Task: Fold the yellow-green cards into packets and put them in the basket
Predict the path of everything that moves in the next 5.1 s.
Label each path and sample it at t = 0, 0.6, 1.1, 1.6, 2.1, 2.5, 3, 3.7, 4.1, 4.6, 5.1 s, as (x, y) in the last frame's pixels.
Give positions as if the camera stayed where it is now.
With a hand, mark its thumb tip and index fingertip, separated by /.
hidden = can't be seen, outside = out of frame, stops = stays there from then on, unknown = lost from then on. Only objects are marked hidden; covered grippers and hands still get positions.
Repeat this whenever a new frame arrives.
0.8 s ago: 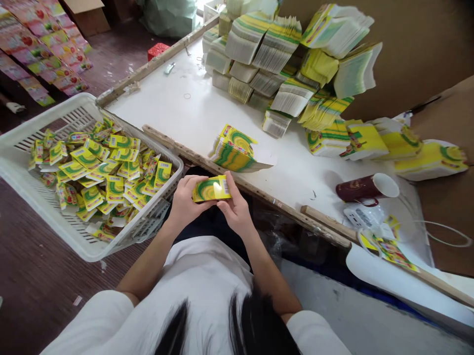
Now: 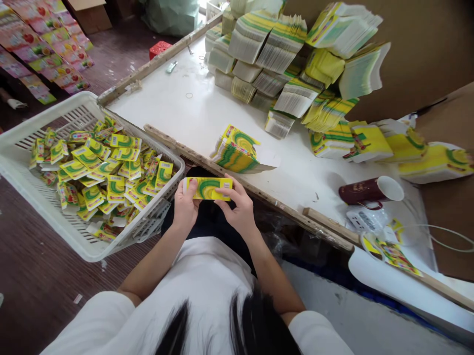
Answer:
yellow-green card: (208, 187) (136, 180) stops
yellow-green card: (241, 140) (239, 143) (196, 176) (202, 185) (213, 198) (221, 193) (217, 194) (214, 195) (178, 172) (143, 167) (143, 167)
yellow-green card: hidden hidden hidden hidden hidden hidden hidden (243, 138) (243, 138) (227, 153) (207, 178)
left hand: (198, 178)/(194, 180) (138, 175)/(112, 171) (199, 171)/(208, 167) (203, 187)/(200, 184) (223, 214)/(224, 186) (226, 208)/(220, 180) (217, 207)/(214, 178) (213, 206)/(216, 186) (184, 185)/(173, 164) (220, 192)/(214, 170) (201, 180)/(203, 172)
right hand: (218, 199)/(215, 191) (251, 152)/(252, 142) (209, 198)/(214, 187) (215, 194)/(217, 187) (223, 200)/(212, 200) (223, 184)/(217, 173) (218, 192)/(215, 174) (221, 205)/(216, 198) (231, 172)/(243, 150) (237, 171)/(243, 153) (210, 193)/(213, 183)

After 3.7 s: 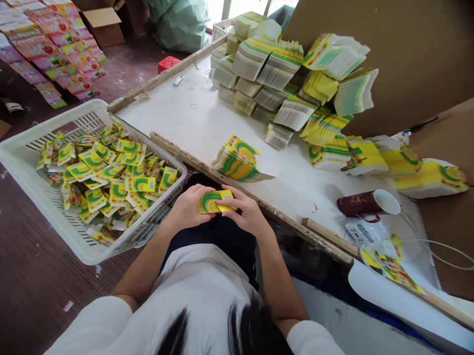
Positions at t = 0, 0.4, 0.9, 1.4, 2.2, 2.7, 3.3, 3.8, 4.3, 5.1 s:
yellow-green card: (215, 201) (181, 178) (148, 172) (148, 172) (148, 172) (148, 172) (148, 172) hidden hidden hidden
yellow-green card: (243, 149) (243, 149) (229, 161) (209, 185) (225, 201) (217, 205) (219, 201) (145, 172) stops
yellow-green card: hidden hidden hidden hidden hidden hidden (244, 147) (242, 149) (195, 186) (218, 194)
left hand: (213, 213)/(216, 193) (185, 191)/(176, 170) (221, 198)/(216, 177) (203, 186)/(205, 179) (227, 217)/(223, 190) (221, 213)/(217, 182) (222, 213)/(217, 191) (168, 183)/(144, 165) (199, 180)/(206, 180) (219, 209)/(203, 168)
right hand: (221, 211)/(216, 205) (231, 180)/(243, 159) (237, 179)/(244, 162) (211, 200)/(214, 190) (225, 195)/(227, 177) (215, 206)/(207, 191) (222, 212)/(218, 204) (251, 161)/(254, 151) (206, 209)/(211, 194) (229, 198)/(219, 200)

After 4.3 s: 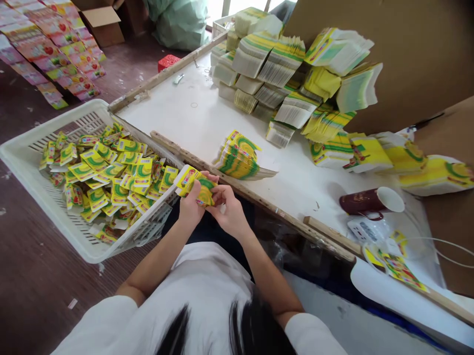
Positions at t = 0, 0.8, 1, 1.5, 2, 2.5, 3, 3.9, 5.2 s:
yellow-green card: (196, 184) (218, 193) (219, 193) (224, 204) (218, 195) (209, 189) (111, 174) stops
yellow-green card: hidden hidden hidden hidden hidden (244, 144) (247, 144) (210, 189) (225, 188)
left hand: (199, 179)/(206, 179) (220, 207)/(203, 167) (221, 209)/(216, 190) (220, 216)/(222, 198) (217, 205)/(214, 187) (205, 199)/(200, 182) (199, 193)/(192, 176) (205, 185)/(206, 185) (229, 204)/(216, 177)
right hand: (207, 207)/(211, 193) (230, 197)/(220, 199) (226, 201)/(233, 179) (222, 204)/(217, 179) (220, 205)/(217, 186) (217, 197)/(223, 174) (252, 158)/(257, 146) (213, 200)/(217, 200) (231, 189)/(232, 175)

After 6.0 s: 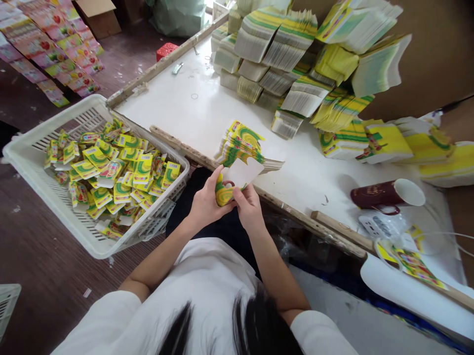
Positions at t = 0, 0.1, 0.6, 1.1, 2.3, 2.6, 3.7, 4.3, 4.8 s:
yellow-green card: (232, 183) (230, 188) (231, 191) (232, 195) (219, 196) (222, 185) (137, 169) stops
yellow-green card: hidden hidden hidden hidden hidden (246, 136) (248, 136) (189, 177) (208, 183)
left hand: (235, 202)/(222, 167) (235, 202)/(223, 167) (231, 203)/(229, 173) (233, 206)/(230, 174) (224, 202)/(223, 183) (220, 197)/(213, 178) (199, 188)/(195, 174) (175, 170)/(205, 168) (207, 183)/(208, 180)
right hand: (235, 186)/(231, 180) (238, 185)/(230, 181) (236, 187)/(232, 180) (236, 191)/(231, 179) (224, 199)/(213, 184) (228, 190)/(228, 171) (257, 150)/(259, 140) (201, 200)/(211, 201) (216, 190)/(217, 184)

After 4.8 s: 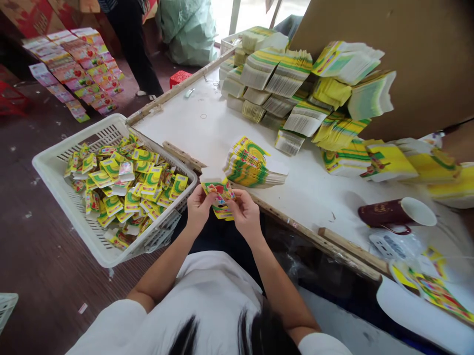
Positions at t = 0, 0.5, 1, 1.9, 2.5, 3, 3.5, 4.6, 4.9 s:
yellow-green card: (218, 194) (227, 197) (228, 202) (224, 202) (181, 178) (162, 181) stops
yellow-green card: hidden hidden hidden (252, 150) (252, 150) (248, 153) (196, 190) (209, 186) (219, 191)
left hand: (217, 194)/(216, 192) (230, 219)/(225, 188) (236, 217)/(227, 186) (225, 212)/(222, 194) (192, 192)/(175, 174) (223, 204)/(216, 182) (195, 184)/(208, 184) (228, 195)/(218, 181) (216, 191)/(220, 190)
right hand: (224, 202)/(225, 197) (224, 208)/(214, 205) (224, 192)/(220, 179) (230, 209)/(222, 194) (253, 174)/(255, 160) (251, 170)/(258, 165) (207, 213)/(216, 205) (220, 204)/(215, 192) (226, 200)/(222, 197)

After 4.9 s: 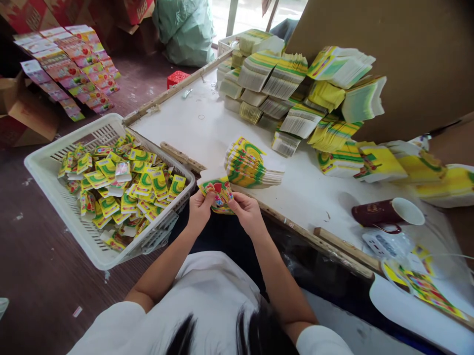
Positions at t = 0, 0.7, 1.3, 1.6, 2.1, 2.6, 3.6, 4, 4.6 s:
yellow-green card: (217, 192) (231, 198) (234, 199) (233, 207) (222, 206) (224, 205) (184, 183) (197, 187) (149, 205)
yellow-green card: hidden hidden hidden hidden hidden (251, 151) (251, 151) (249, 150) (226, 163)
left hand: (215, 192)/(218, 191) (233, 224)/(227, 187) (230, 216)/(227, 185) (228, 218)/(232, 197) (227, 212)/(224, 193) (227, 217)/(226, 194) (194, 190)/(181, 170) (204, 195)/(197, 176) (214, 202)/(209, 181)
right hand: (224, 201)/(220, 198) (236, 208)/(224, 202) (251, 190)/(225, 179) (233, 198)/(218, 185) (225, 209)/(217, 191) (227, 212)/(219, 210) (260, 162)/(263, 151) (261, 164)/(259, 152) (235, 180)/(244, 166)

